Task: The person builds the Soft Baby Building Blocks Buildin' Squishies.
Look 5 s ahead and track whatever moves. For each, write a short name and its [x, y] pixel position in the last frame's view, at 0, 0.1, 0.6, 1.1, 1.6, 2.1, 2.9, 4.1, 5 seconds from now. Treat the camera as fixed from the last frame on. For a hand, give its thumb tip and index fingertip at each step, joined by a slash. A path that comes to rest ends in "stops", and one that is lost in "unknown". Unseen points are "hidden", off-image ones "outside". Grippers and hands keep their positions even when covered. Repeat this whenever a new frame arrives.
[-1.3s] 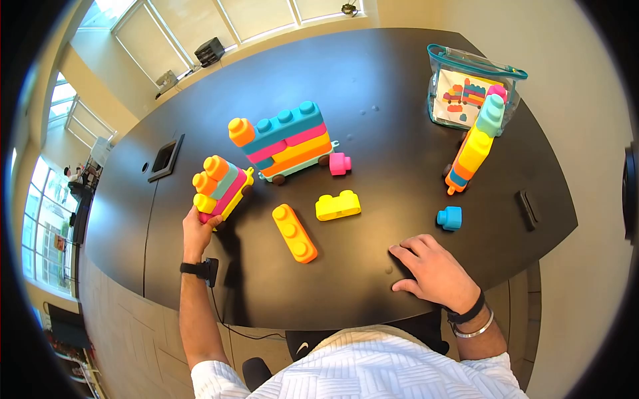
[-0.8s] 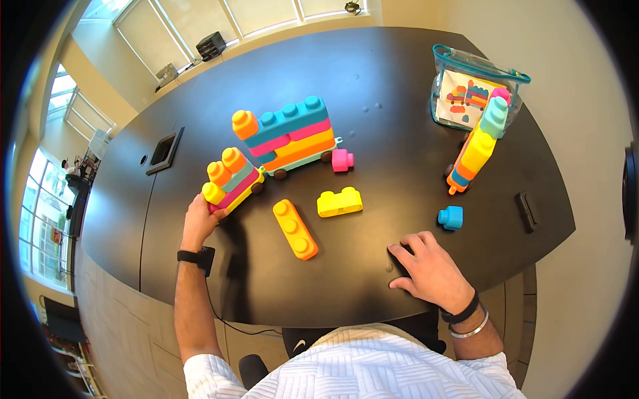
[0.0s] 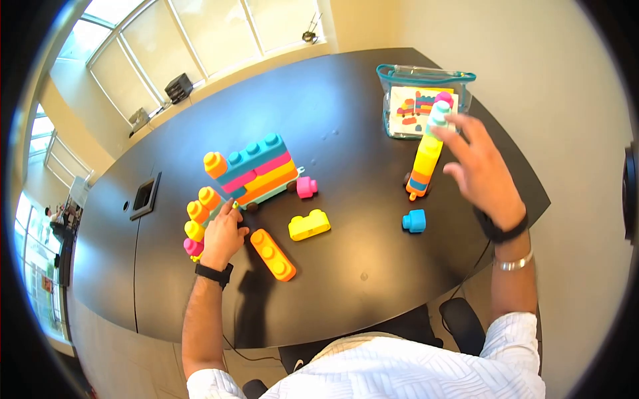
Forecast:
tall block train car with orange base and mint top: [427, 155] [427, 155] [382, 149] [344, 147] [340, 147] stops
pink single-stud block: [307, 187] [307, 187] [307, 187] [307, 187] [307, 187] [307, 187] [307, 187] [358, 231] [361, 275]
yellow two-stud block: [309, 225] [309, 225] [309, 225] [309, 225] [309, 225] [309, 225] [309, 225] [309, 225] [340, 288]
left hand: [245, 228]/[237, 218] [246, 230]/[238, 219] [246, 230]/[243, 217] [243, 223]/[243, 220] [243, 222]/[242, 221] [243, 223]/[242, 221] [241, 223]/[240, 223] [253, 236]/[250, 228] [324, 298]/[335, 290]
right hand: [450, 164]/[435, 126] [453, 143]/[435, 99] [375, 152]/[372, 94] [329, 147]/[329, 105] [324, 147]/[323, 105] [319, 148]/[319, 105] [297, 154]/[288, 118] [351, 240]/[349, 212] [351, 289]/[338, 265]

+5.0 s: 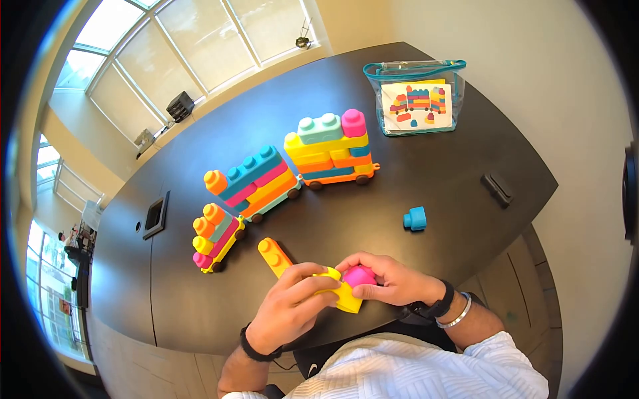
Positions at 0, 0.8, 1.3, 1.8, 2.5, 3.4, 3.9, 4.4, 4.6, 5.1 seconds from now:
pink single-stud block: [359, 278] [375, 262] [393, 240] [394, 249] stops
yellow two-stud block: [338, 292] [355, 258] [381, 245] stops
orange three-stud block: [277, 259] [277, 259] [278, 261] [264, 266] [254, 265] stops
blue single-stud block: [415, 218] [415, 218] [415, 218] [411, 220] [350, 275] [334, 299] stops
left hand: [324, 303]/[333, 294] [327, 310]/[322, 282] [302, 309]/[294, 278] [271, 297]/[271, 285] [263, 297]/[257, 284] [285, 323]/[274, 309] [288, 332]/[277, 318] [320, 362]/[314, 346] [348, 369]/[347, 354] [362, 345]/[355, 344]
right hand: [349, 293]/[337, 270] [365, 277]/[363, 239] [380, 267]/[385, 236] [416, 218]/[408, 200] [350, 290]/[348, 263] [364, 316]/[363, 287] [369, 322]/[368, 294] [366, 363]/[362, 341] [367, 368]/[366, 353] [370, 348]/[368, 334]

